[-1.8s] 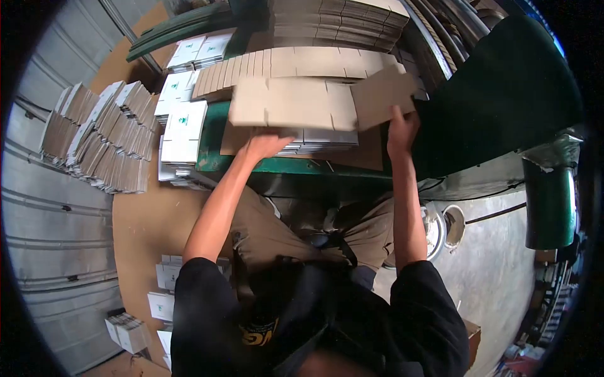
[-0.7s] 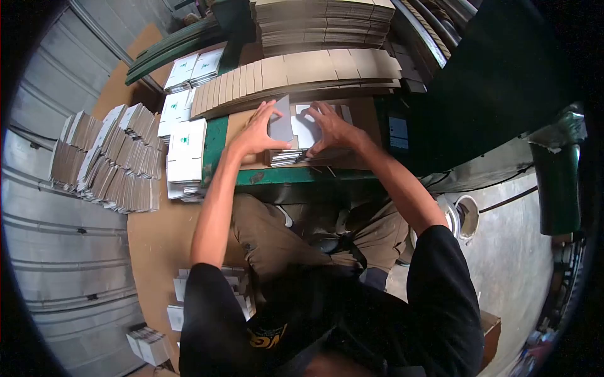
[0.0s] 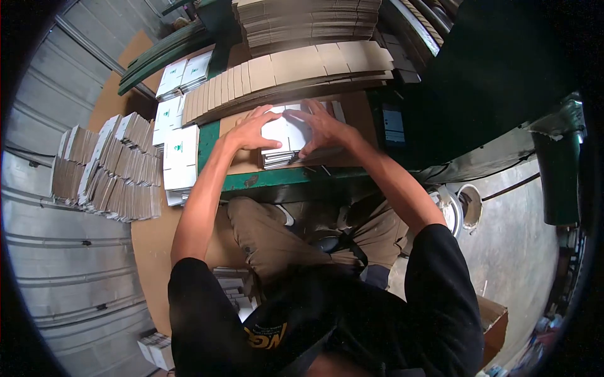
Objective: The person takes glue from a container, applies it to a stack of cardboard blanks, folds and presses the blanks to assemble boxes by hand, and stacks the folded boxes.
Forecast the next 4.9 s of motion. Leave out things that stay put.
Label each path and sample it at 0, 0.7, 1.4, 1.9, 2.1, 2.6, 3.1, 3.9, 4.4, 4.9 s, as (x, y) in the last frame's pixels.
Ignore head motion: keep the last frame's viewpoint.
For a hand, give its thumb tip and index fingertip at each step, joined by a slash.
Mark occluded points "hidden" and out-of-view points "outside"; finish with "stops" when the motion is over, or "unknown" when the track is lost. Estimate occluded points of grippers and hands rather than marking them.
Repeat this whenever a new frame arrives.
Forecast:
stack of folded white boxes with green logo: (297, 155) (297, 155) (297, 155) (302, 135) (299, 135) (301, 129) (314, 205) (245, 223) (249, 245) (240, 282)
left hand: (278, 148)/(278, 115) (278, 142)/(279, 115) (320, 106)/(312, 93) (275, 124)/(251, 118) (274, 131)/(249, 128) (290, 151)/(259, 115) (252, 208)/(276, 200) (245, 232)/(242, 208) (233, 255)/(198, 231) (236, 270)/(229, 254)
right hand: (304, 157)/(288, 113) (300, 169)/(287, 137) (319, 133)/(338, 111) (317, 130)/(327, 114) (318, 136)/(323, 128) (323, 141)/(332, 118) (352, 197)/(334, 161) (264, 237)/(270, 183) (266, 248)/(259, 192) (255, 280)/(216, 220)

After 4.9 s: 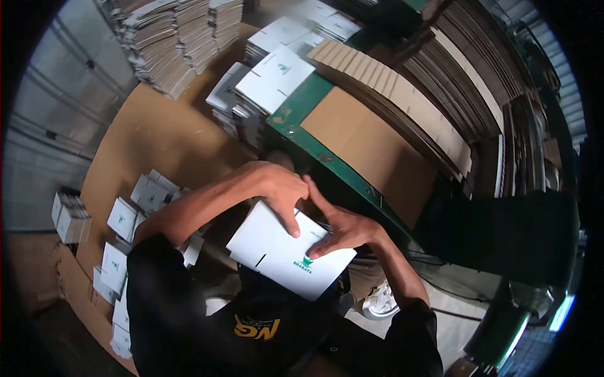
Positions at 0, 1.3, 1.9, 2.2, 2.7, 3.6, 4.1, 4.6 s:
stack of folded white boxes with green logo: (291, 251) (323, 222) (379, 297) (371, 293) (347, 239) (234, 74) stops
left hand: (294, 235)/(282, 210) (300, 220)/(304, 206) (391, 251)/(398, 260) (374, 265)/(378, 264) (306, 205)/(325, 209) (232, 60)/(226, 64) (233, 63)/(231, 71) (234, 62)/(227, 68)
right hand: (311, 259)/(312, 175) (364, 214)/(378, 198) (432, 289)/(427, 261) (432, 275)/(423, 263) (415, 204)/(412, 183) (360, 166)/(365, 162) stops

